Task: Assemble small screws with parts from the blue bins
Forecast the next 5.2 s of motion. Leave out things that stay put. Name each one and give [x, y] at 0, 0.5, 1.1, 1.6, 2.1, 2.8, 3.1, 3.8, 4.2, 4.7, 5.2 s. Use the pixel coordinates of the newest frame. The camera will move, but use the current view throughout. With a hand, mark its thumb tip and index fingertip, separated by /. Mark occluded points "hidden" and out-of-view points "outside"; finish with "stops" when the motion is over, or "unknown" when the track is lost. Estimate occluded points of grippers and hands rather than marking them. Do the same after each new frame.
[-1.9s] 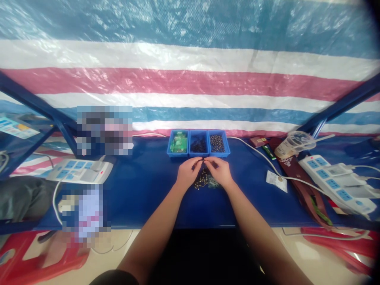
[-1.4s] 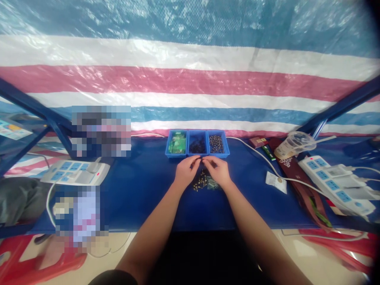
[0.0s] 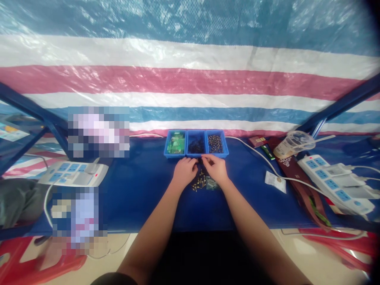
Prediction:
right hand: [204, 159]/[201, 156] [202, 167]/[200, 163] [207, 165]/[204, 165] [205, 167]/[204, 162] [205, 166]/[205, 162] [204, 164]/[204, 161] [205, 164]/[204, 161] [204, 164]/[204, 161] [205, 164]/[204, 162] [205, 165]/[203, 163] [205, 165]/[203, 167]

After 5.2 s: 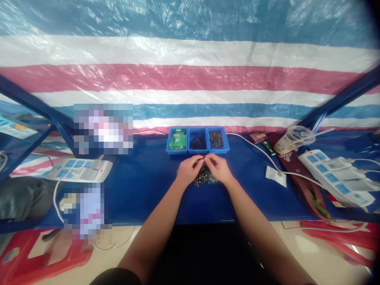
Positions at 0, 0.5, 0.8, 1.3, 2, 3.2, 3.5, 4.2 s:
left hand: [202, 162]/[203, 159] [201, 162]/[202, 159] [202, 162]/[203, 159] [202, 162]/[203, 160] [202, 161]/[202, 159] [200, 162]/[201, 159] [199, 161]/[199, 158] [195, 152]/[194, 149]
right hand: [207, 160]/[204, 162] [206, 161]/[204, 160] [207, 161]/[204, 160] [207, 160]/[204, 163] [207, 160]/[205, 159] [206, 161]/[205, 158] [205, 161]/[204, 159] [214, 154]/[211, 152]

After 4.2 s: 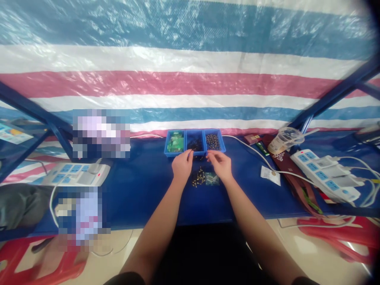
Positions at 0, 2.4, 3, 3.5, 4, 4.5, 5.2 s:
small black plastic part: hidden hidden hidden [203, 162] [201, 156] stops
left hand: [193, 153]/[192, 151] [197, 162]/[198, 161] [199, 164]/[199, 165] [202, 164]/[201, 165] [199, 158]/[200, 157] stops

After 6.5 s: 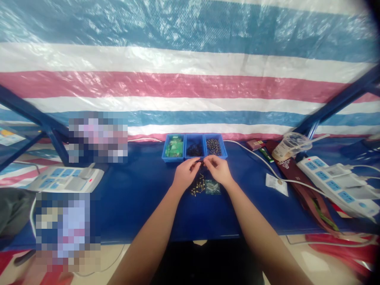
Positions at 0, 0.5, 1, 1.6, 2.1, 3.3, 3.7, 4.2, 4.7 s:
left hand: [199, 164]/[200, 159] [198, 163]/[199, 159] [198, 164]/[199, 160] [198, 163]/[199, 159] [199, 164]/[199, 160] [199, 164]/[199, 159] [198, 164]/[199, 159] [193, 158]/[190, 155] [196, 161]/[196, 161]

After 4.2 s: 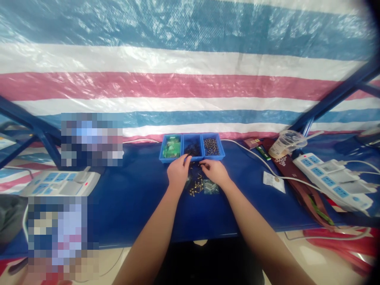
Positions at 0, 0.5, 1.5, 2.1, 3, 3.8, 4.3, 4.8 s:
left hand: [190, 158]/[187, 155] [194, 161]/[194, 161] [197, 164]/[199, 161] stops

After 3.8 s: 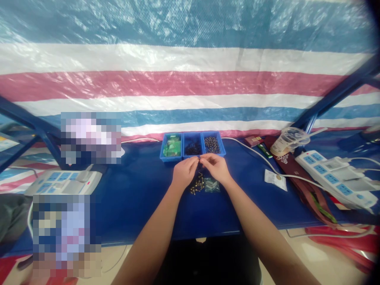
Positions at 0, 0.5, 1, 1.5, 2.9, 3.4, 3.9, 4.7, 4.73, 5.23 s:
right hand: [202, 160]/[201, 159] [202, 161]/[201, 158] [202, 160]/[202, 159] [202, 161]/[200, 158] [201, 162]/[200, 160] [202, 169]/[201, 166] stops

